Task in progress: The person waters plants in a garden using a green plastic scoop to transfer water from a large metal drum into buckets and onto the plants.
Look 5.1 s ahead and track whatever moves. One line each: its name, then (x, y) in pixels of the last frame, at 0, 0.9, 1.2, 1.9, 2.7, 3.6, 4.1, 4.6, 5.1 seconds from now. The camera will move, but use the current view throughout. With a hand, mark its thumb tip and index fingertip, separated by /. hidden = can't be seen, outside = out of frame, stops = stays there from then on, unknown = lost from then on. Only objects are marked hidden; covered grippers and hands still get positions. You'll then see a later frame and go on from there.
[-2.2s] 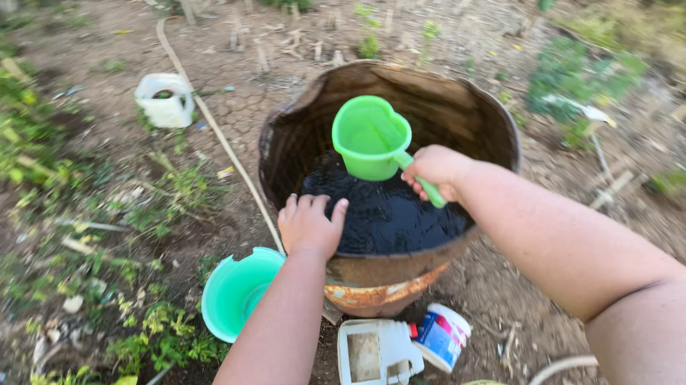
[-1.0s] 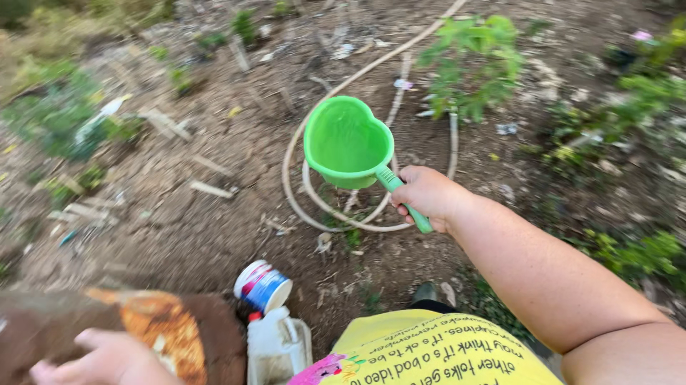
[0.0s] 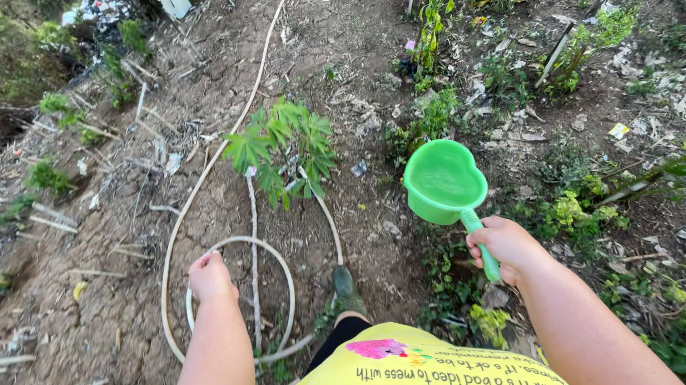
green heart-shaped plastic scoop: (446, 183) (422, 25) outside outside outside outside outside outside outside
left hand: (215, 254)/(211, 257) (271, 59)/(270, 61) (274, 28)/(274, 32) outside outside outside outside outside outside
right hand: (468, 240)/(471, 237) (433, 66)/(433, 63) (432, 21)/(433, 21) outside outside outside outside outside outside

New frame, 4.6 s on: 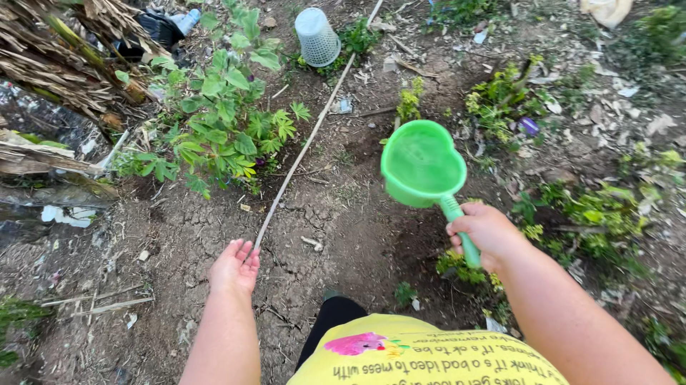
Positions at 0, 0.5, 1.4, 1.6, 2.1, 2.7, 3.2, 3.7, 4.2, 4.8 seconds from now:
green heart-shaped plastic scoop: (423, 165) (404, 39) outside outside outside outside outside outside outside outside
left hand: (236, 241)/(242, 241) (231, 126)/(235, 129) outside outside outside outside outside outside outside outside
right hand: (449, 226)/(448, 219) (418, 89)/(419, 85) outside outside outside outside outside outside outside outside

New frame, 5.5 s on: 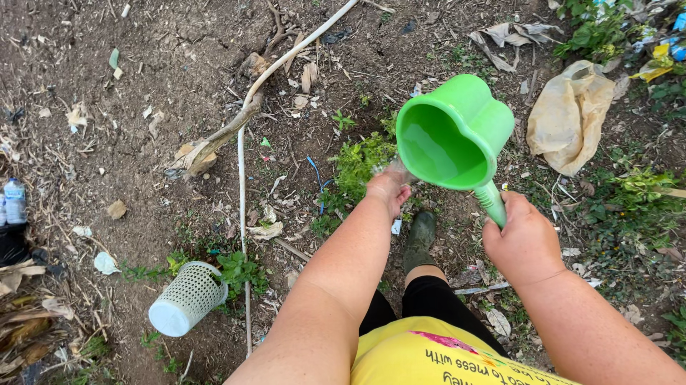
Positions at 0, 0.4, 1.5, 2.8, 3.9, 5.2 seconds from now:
green heart-shaped plastic scoop: (453, 135) (457, 127) (442, 147) (410, 122) (435, 116) (398, 120)
left hand: (405, 167)/(402, 168) (396, 159)/(398, 157) (415, 165)/(412, 164) (332, 162)/(329, 154) (335, 153)/(330, 152) (340, 184)/(340, 177)
right hand: (490, 221)/(502, 196) (491, 214)/(502, 191) (473, 220)/(478, 204) (412, 185)/(424, 171) (424, 176)/(433, 166) (404, 176)/(409, 169)

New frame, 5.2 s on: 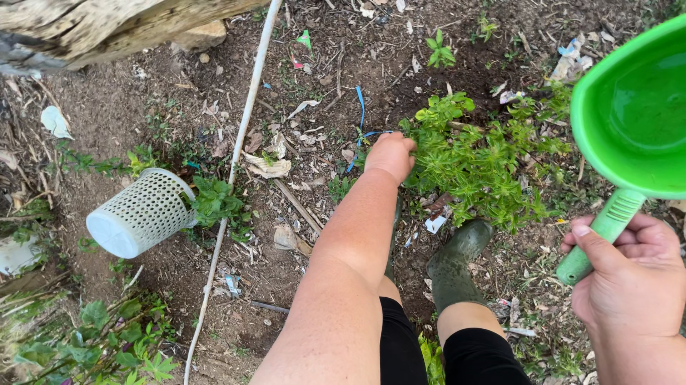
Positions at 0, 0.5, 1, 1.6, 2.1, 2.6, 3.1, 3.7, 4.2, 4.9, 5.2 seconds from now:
green heart-shaped plastic scoop: (646, 112) outside outside outside outside outside outside outside outside outside outside
left hand: (410, 162)/(413, 151) (417, 167)/(415, 152) (400, 129)/(396, 133) (496, 161)/(502, 149) (463, 169)/(449, 173) (509, 154)/(509, 150) (575, 188)/(572, 172) (577, 179)/(577, 174) (585, 111)/(574, 106) (588, 168)/(555, 169) outside/(662, 158)
right hand: (581, 230)/(600, 221) (604, 234)/(627, 220) (653, 255)/(680, 242) outside outside outside outside outside outside outside outside

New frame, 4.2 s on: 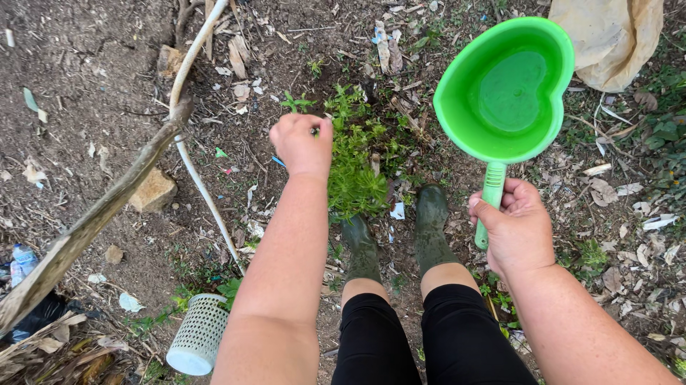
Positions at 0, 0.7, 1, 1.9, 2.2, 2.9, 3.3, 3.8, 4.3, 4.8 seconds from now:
green heart-shaped plastic scoop: (505, 93) (537, 103) (651, 133) outside outside outside outside outside outside outside
left hand: (329, 126)/(324, 126) (328, 171)/(320, 180) (339, 150)/(325, 157) (479, 220)/(481, 217) (573, 357)/(575, 355) outside outside outside outside outside
right hand: (472, 200)/(488, 181) (517, 242)/(531, 216) (602, 279)/(623, 249) outside outside outside outside outside outside outside

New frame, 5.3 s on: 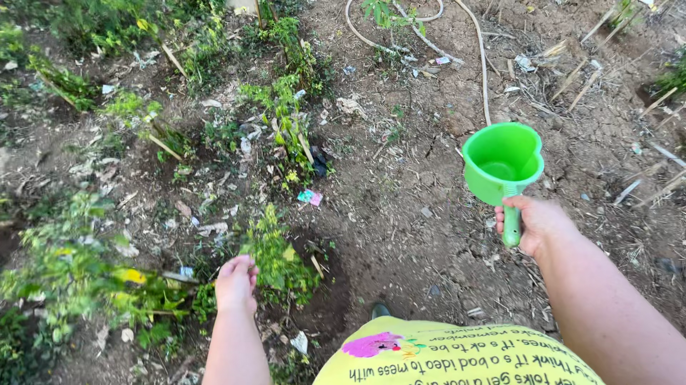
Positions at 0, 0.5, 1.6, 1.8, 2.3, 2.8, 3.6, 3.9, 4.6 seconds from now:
green heart-shaped plastic scoop: (503, 165) (471, 90) outside outside outside outside outside outside outside
left hand: (247, 261)/(247, 259) (272, 123)/(272, 122) outside outside outside outside outside outside outside
right hand: (507, 201)/(503, 203) (475, 112)/(473, 117) outside outside outside outside outside outside outside

